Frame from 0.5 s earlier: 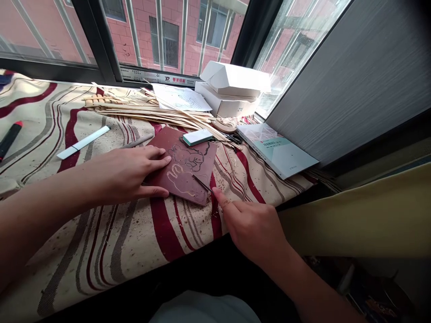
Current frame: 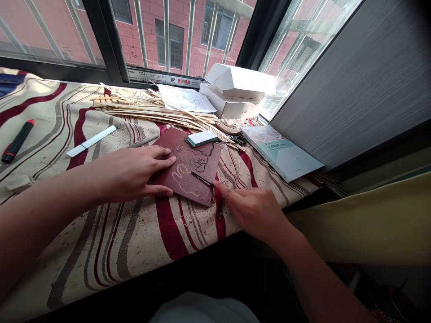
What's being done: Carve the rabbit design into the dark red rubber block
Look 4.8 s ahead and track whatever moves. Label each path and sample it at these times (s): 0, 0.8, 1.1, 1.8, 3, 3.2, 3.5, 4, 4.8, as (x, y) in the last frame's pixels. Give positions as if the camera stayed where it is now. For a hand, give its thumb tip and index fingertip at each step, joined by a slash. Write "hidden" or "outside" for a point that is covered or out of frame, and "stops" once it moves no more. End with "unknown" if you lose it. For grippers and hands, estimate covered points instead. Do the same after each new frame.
right hand: (236, 198)/(218, 184) (237, 189)/(220, 179) (236, 191)/(219, 180) (234, 189)/(216, 179) (236, 188)/(217, 179) (237, 189)/(218, 179) (235, 185)/(213, 177) (235, 185)/(215, 176) (239, 185)/(216, 177)

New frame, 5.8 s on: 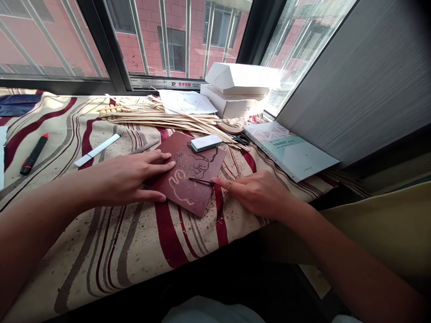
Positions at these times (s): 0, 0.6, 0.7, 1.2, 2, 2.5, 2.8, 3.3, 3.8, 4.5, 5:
right hand: (233, 186)/(211, 179) (227, 187)/(208, 177) (227, 187)/(208, 177) (227, 186)/(206, 177) (224, 188)/(204, 177) (226, 188)/(207, 178) (234, 182)/(205, 174) (232, 187)/(205, 178) (226, 186)/(203, 175) (230, 189)/(205, 178) (237, 209)/(212, 187)

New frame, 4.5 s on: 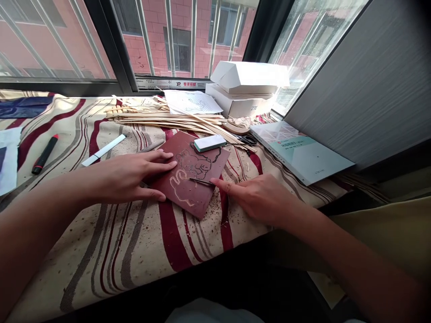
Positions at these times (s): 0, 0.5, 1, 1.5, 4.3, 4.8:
metal carving tool with black handle: (210, 184) (215, 193) (217, 194) (213, 193) (214, 195) (216, 199)
right hand: (235, 191)/(209, 180) (243, 213)/(217, 190) (247, 221)/(220, 192) (240, 225)/(216, 191) (236, 233)/(218, 197) (239, 233)/(218, 198)

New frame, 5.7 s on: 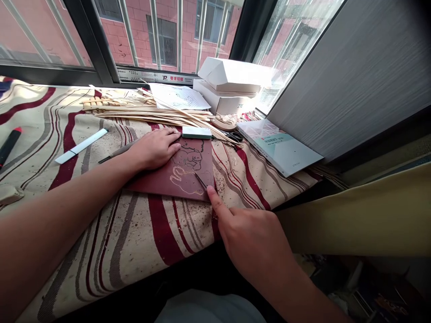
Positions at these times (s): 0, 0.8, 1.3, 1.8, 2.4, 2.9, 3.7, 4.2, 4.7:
metal carving tool with black handle: (206, 189) (206, 190) (206, 193) (208, 195) (204, 189) (210, 186) (213, 177) (214, 176) (211, 183)
right hand: (232, 220)/(209, 189) (228, 226)/(209, 193) (230, 233)/(208, 193) (230, 229)/(208, 193) (233, 225)/(208, 192) (236, 207)/(211, 185) (231, 182)/(211, 174) (230, 181)/(210, 174) (235, 195)/(213, 180)

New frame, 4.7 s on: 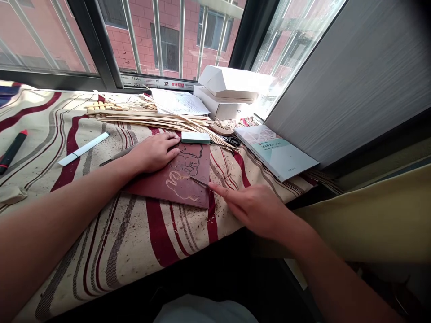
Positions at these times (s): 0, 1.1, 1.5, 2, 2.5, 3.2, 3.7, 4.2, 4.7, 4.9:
metal carving tool with black handle: (208, 186) (219, 220) (231, 207) (223, 212) (218, 208) (215, 215) (216, 212) (216, 202) (221, 187) (227, 188)
right hand: (231, 198)/(210, 183) (230, 223)/(222, 198) (239, 212)/(241, 211) (227, 226)/(219, 226) (216, 230)/(219, 242) (205, 241)/(227, 250) (209, 235)/(232, 243) (222, 231)/(241, 232) (240, 190)/(257, 206) (240, 184)/(259, 200)

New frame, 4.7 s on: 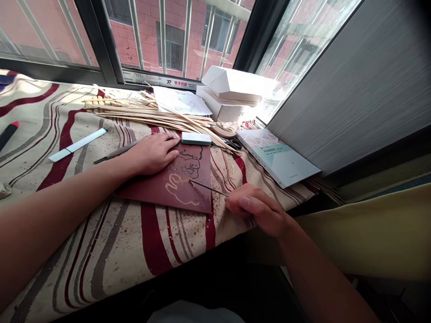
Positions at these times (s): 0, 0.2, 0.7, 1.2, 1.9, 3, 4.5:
metal carving tool with black handle: (221, 193) (227, 194) (222, 184) (224, 184) (225, 182) (226, 185) (232, 164)
white and green sanding block: (196, 138) (196, 138) (196, 138) (196, 138) (196, 138) (196, 138) (187, 139)
left hand: (177, 151)/(178, 141) (177, 151)/(178, 141) (178, 151)/(179, 142) (179, 151)/(179, 142) (179, 152)/(180, 142) (178, 151)/(179, 141) (143, 158)/(148, 147)
right hand: (241, 198)/(258, 216) (242, 191)/(261, 209) (235, 185)/(255, 197) (237, 181)/(258, 191) (240, 172)/(259, 184) (238, 176)/(258, 190) (199, 150)/(184, 141)

